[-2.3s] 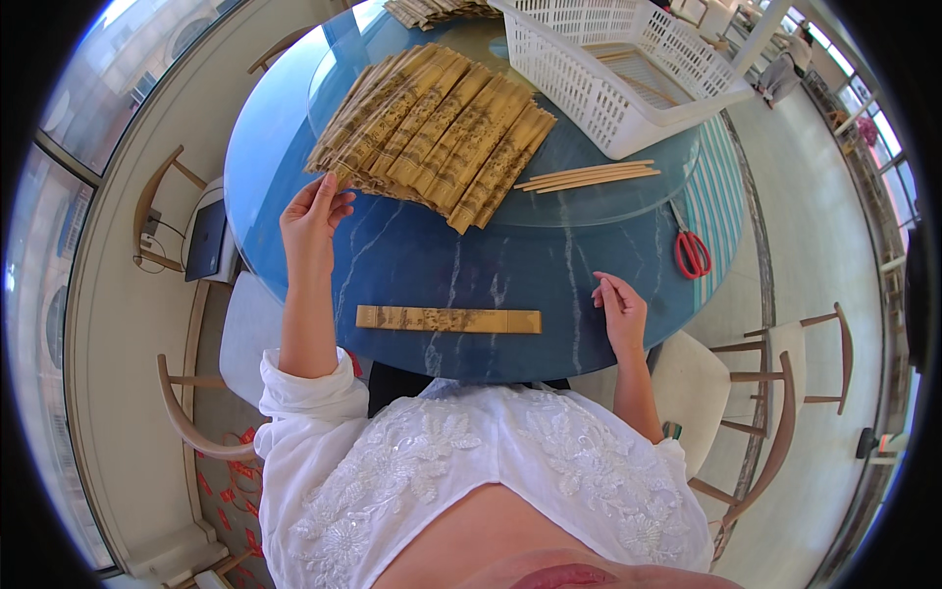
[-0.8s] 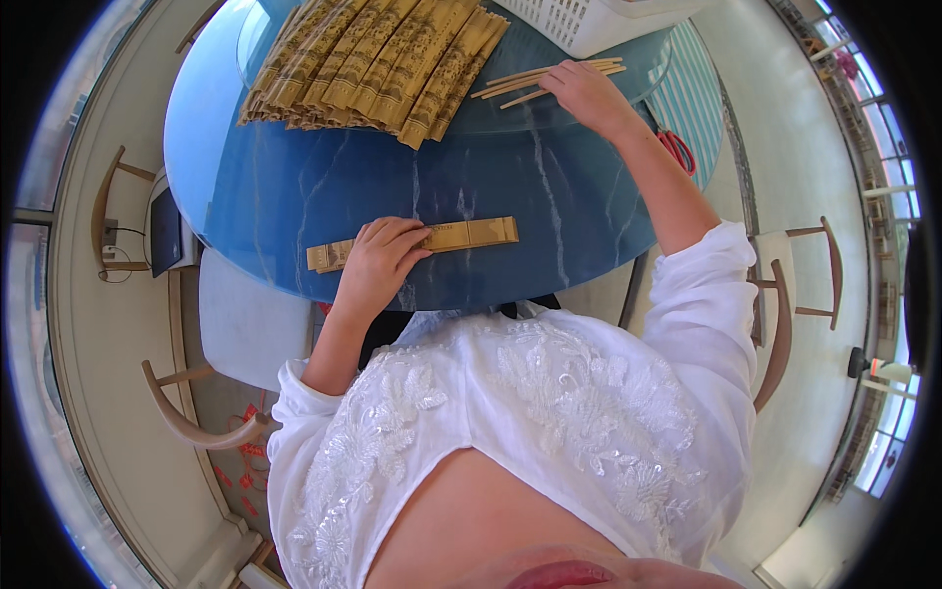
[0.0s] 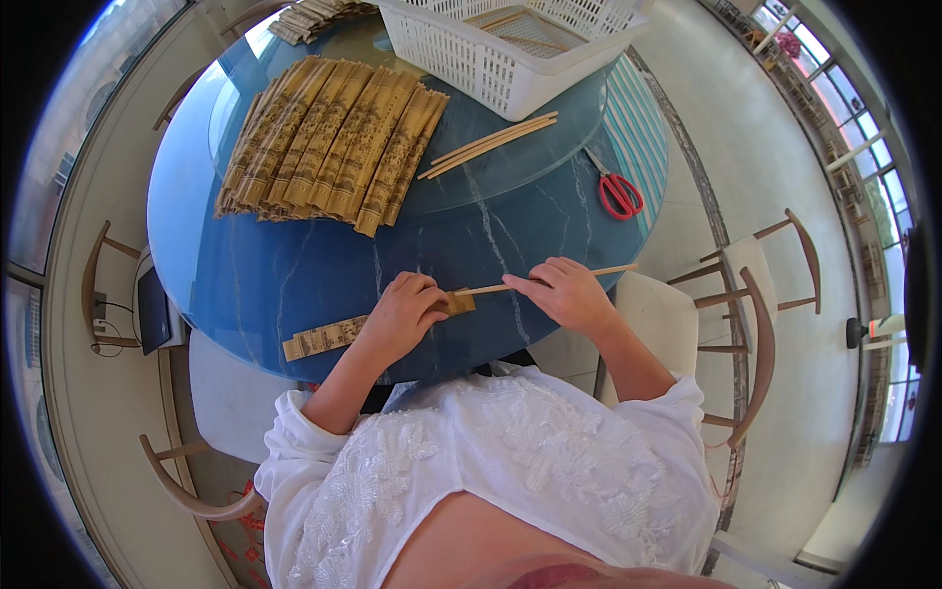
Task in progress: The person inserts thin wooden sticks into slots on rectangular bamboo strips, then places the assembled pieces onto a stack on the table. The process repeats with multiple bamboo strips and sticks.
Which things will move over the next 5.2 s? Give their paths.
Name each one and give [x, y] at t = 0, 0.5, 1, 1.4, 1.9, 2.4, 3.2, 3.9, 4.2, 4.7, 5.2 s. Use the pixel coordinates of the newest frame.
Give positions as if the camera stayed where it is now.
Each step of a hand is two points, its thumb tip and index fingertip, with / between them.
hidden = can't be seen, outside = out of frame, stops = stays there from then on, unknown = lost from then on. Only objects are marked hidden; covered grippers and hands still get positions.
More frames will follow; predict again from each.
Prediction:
printed tan paper chopstick sleeve: [368, 327] [367, 342] [367, 340] [368, 338] [365, 331] [372, 331] [376, 328] [373, 333] [366, 340] [375, 284] [363, 303]
thin wooden chopstick: [548, 280] [544, 281] [536, 279] [535, 277] [475, 290] [474, 291] [380, 327] [377, 331] [370, 338] [380, 285] [369, 303]
left hand: [444, 317]/[444, 301] [446, 312]/[441, 304] [446, 308]/[442, 301] [451, 311]/[446, 303] [435, 307]/[428, 301] [430, 309]/[425, 303] [433, 304]/[429, 295] [434, 311]/[431, 303] [434, 312]/[429, 303] [382, 304]/[400, 294] [369, 304]/[382, 301]
right hand: [534, 291]/[509, 278] [530, 292]/[507, 281] [530, 292]/[513, 280] [522, 298]/[499, 286] [553, 258]/[556, 242] [556, 248]/[549, 250] [520, 188]/[518, 174] [460, 296]/[454, 296] [446, 305]/[451, 302] [471, 287]/[476, 284] [469, 292]/[469, 289]

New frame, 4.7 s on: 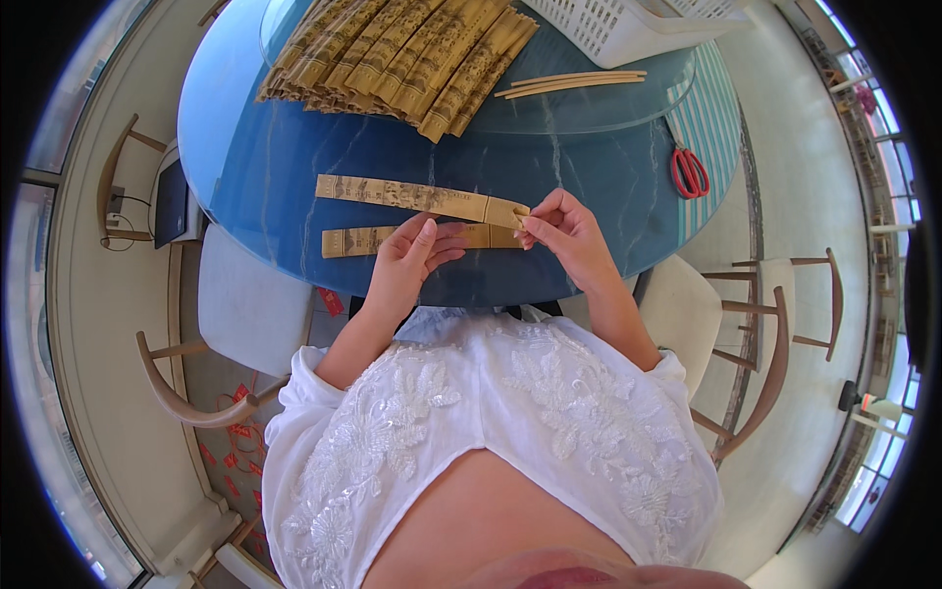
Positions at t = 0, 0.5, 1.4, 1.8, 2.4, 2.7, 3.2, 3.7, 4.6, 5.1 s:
printed tan paper chopstick sleeve: [424, 197] [407, 216] [388, 211] [389, 212] [386, 208] [386, 209] [386, 207] [384, 207] [387, 208] [395, 208]
thin wooden chopstick: [430, 199] [414, 216] hidden hidden hidden hidden hidden hidden hidden hidden
thin wooden chopstick: [574, 85] [574, 85] [574, 85] [573, 89] [581, 101] [581, 176] [590, 192] [545, 201] [476, 202] [435, 210]
left hand: [426, 221]/[446, 214] [412, 219]/[426, 218] [397, 215]/[411, 210] stops
right hand: [527, 222]/[532, 220] [525, 227]/[525, 223] [572, 99]/[565, 84] [577, 98]/[561, 84] [586, 111]/[570, 96] [591, 186]/[566, 165] [589, 209]/[559, 185] [535, 207]/[512, 186] [569, 205]/[555, 193] [539, 214]/[521, 206]

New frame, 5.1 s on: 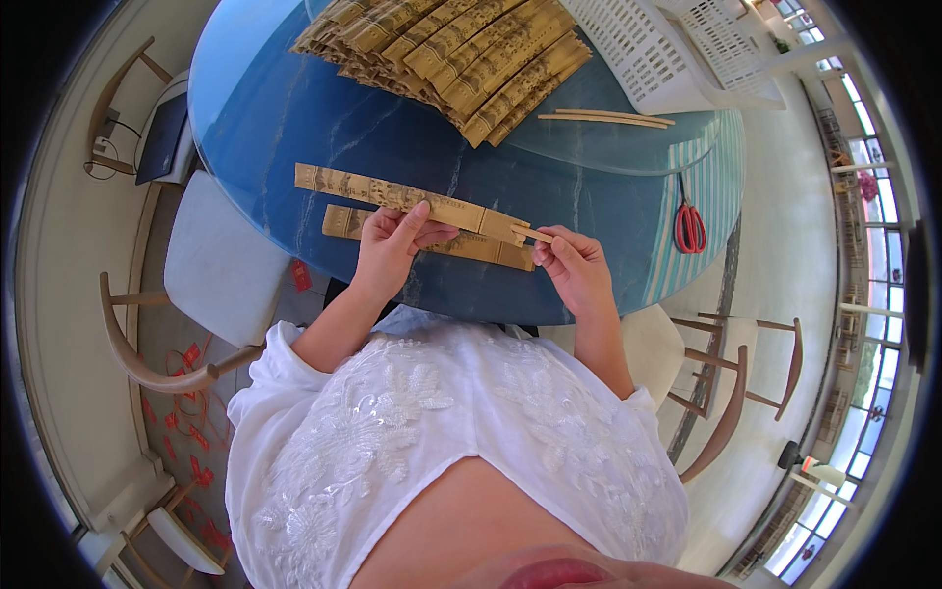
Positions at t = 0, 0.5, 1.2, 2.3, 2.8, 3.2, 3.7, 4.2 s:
printed tan paper chopstick sleeve: [412, 202] [414, 203] [409, 210] [490, 171] outside outside outside outside
thin wooden chopstick: [453, 214] [417, 205] [417, 211] hidden hidden hidden hidden hidden
left hand: [416, 207]/[435, 207] [432, 215]/[451, 215] [417, 212]/[435, 216] [356, 205]/[368, 209] [301, 33]/[311, 39] [312, 37]/[310, 25] [398, 185]/[400, 162] [414, 251]/[419, 220]
right hand: [556, 243]/[539, 230] [536, 243]/[522, 228] [518, 248]/[503, 231] [619, 229]/[606, 221] [606, 229]/[595, 219] [606, 229]/[595, 220] [605, 227]/[593, 217] [569, 237]/[567, 224]

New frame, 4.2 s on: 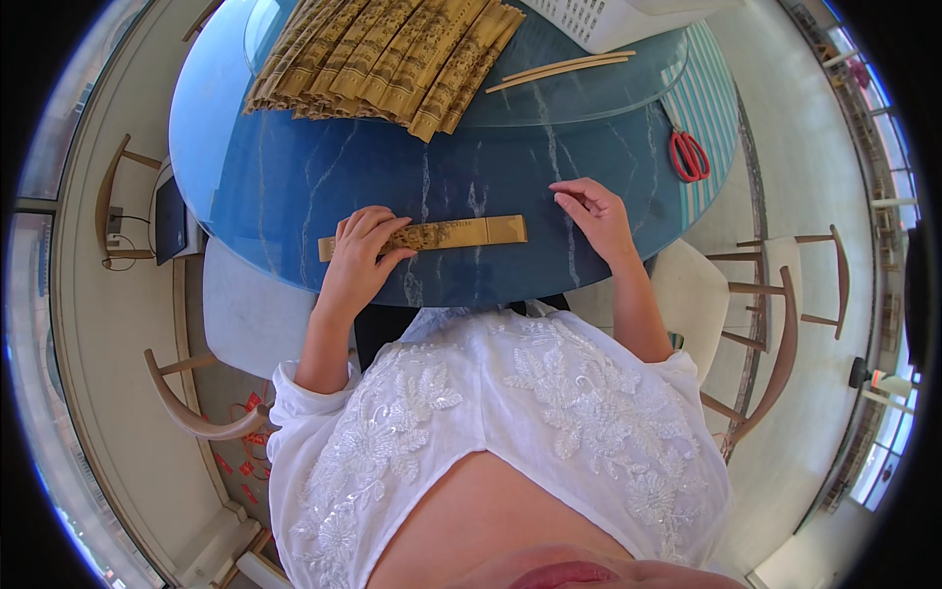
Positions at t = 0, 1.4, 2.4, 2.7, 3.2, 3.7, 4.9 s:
printed tan paper chopstick sleeve: [422, 237] [421, 234] [398, 249] [398, 247] [393, 252] [389, 264] [390, 267]
thin wooden chopstick: [556, 71] [556, 71] [556, 71] [556, 71] [556, 71] [556, 71] [583, 111]
left hand: [410, 255]/[405, 225] [409, 252]/[404, 223] [477, 258]/[482, 239] [484, 262]/[489, 238] [481, 256]/[482, 242] [479, 252]/[481, 242] [480, 244]/[477, 235]
right hand: [558, 198]/[552, 185] [515, 225]/[514, 211] [501, 239]/[490, 214] [501, 239]/[488, 214] [497, 238]/[483, 216] [493, 242]/[480, 220] [587, 118]/[572, 109]

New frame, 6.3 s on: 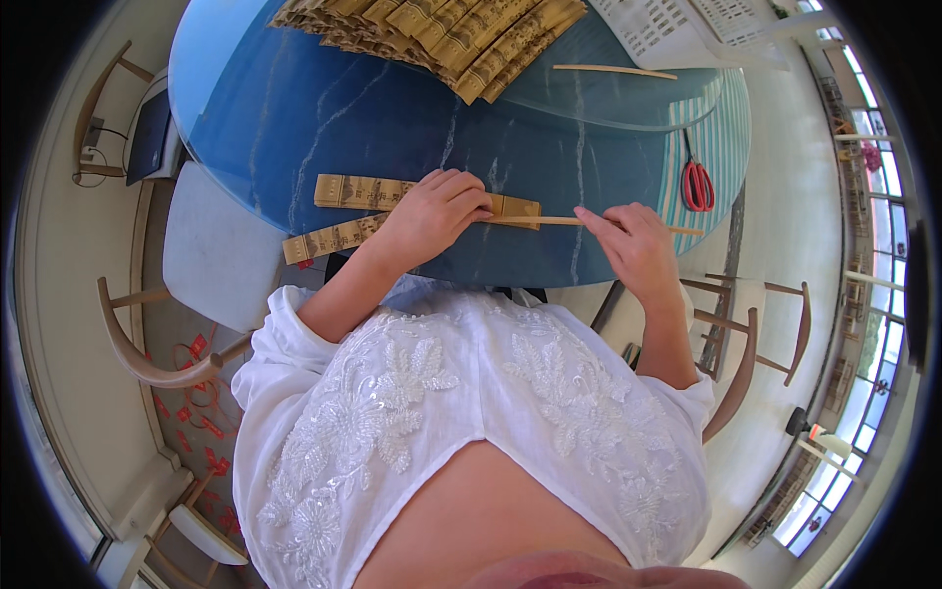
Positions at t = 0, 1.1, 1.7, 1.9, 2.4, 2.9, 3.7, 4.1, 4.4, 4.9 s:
printed tan paper chopstick sleeve: [386, 228] [365, 231] [365, 236] [372, 231] [395, 166] [353, 157] [315, 147] [320, 149] [326, 150] [318, 160]
thin wooden chopstick: [593, 222] [567, 217] [562, 213] [560, 211] [534, 189] [483, 192] [449, 184] [440, 181] [411, 180] [395, 184]
left hand: [482, 216]/[484, 208] [447, 221]/[449, 200] [454, 214]/[453, 204] [459, 212]/[458, 202] [470, 223]/[466, 205] [384, 167]/[401, 163] [363, 161]/[381, 156] [368, 163]/[385, 157] [377, 167]/[394, 161] [365, 173]/[380, 170]
right hand: [601, 234]/[582, 211] [563, 227]/[546, 207] [562, 223]/[546, 203] [563, 223]/[544, 202] [522, 198]/[518, 176] [504, 210]/[496, 184] [519, 213]/[513, 193] [524, 216]/[518, 200] [508, 219]/[504, 203] [613, 107]/[602, 80]

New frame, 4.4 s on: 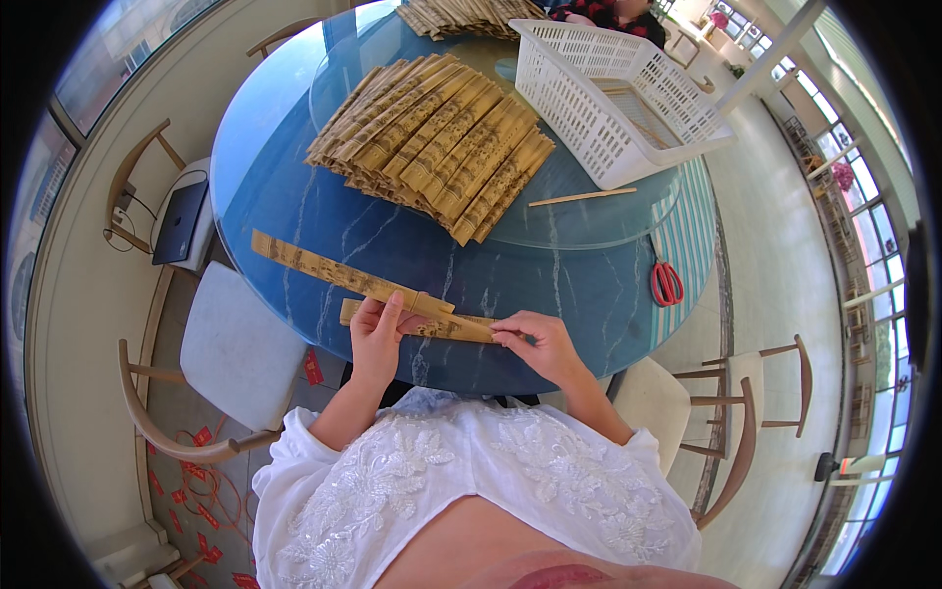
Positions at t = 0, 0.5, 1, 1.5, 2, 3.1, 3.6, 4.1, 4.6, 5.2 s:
thin wooden chopstick: [419, 308] [407, 310] [406, 309] [406, 308] [396, 299] stops
thin wooden chopstick: [583, 196] [583, 196] [584, 202] [592, 233] [531, 318] [496, 318] [507, 319] [486, 321] [489, 312] [435, 309]
left hand: [392, 296]/[405, 292] [382, 300]/[394, 298] [382, 301]/[393, 299] [382, 300]/[393, 297] [370, 292]/[385, 288] [376, 293]/[391, 287] [376, 294]/[391, 288] [392, 297]/[400, 290] [373, 295]/[382, 290] [371, 296]/[384, 291]
right hand: [498, 337]/[494, 324] [582, 229]/[570, 207] [581, 213]/[571, 202] [577, 237]/[563, 220] [511, 320]/[502, 300] [477, 322]/[475, 307] [487, 316]/[484, 303] [461, 320]/[456, 303] [556, 322]/[548, 307] [510, 327]/[499, 316]

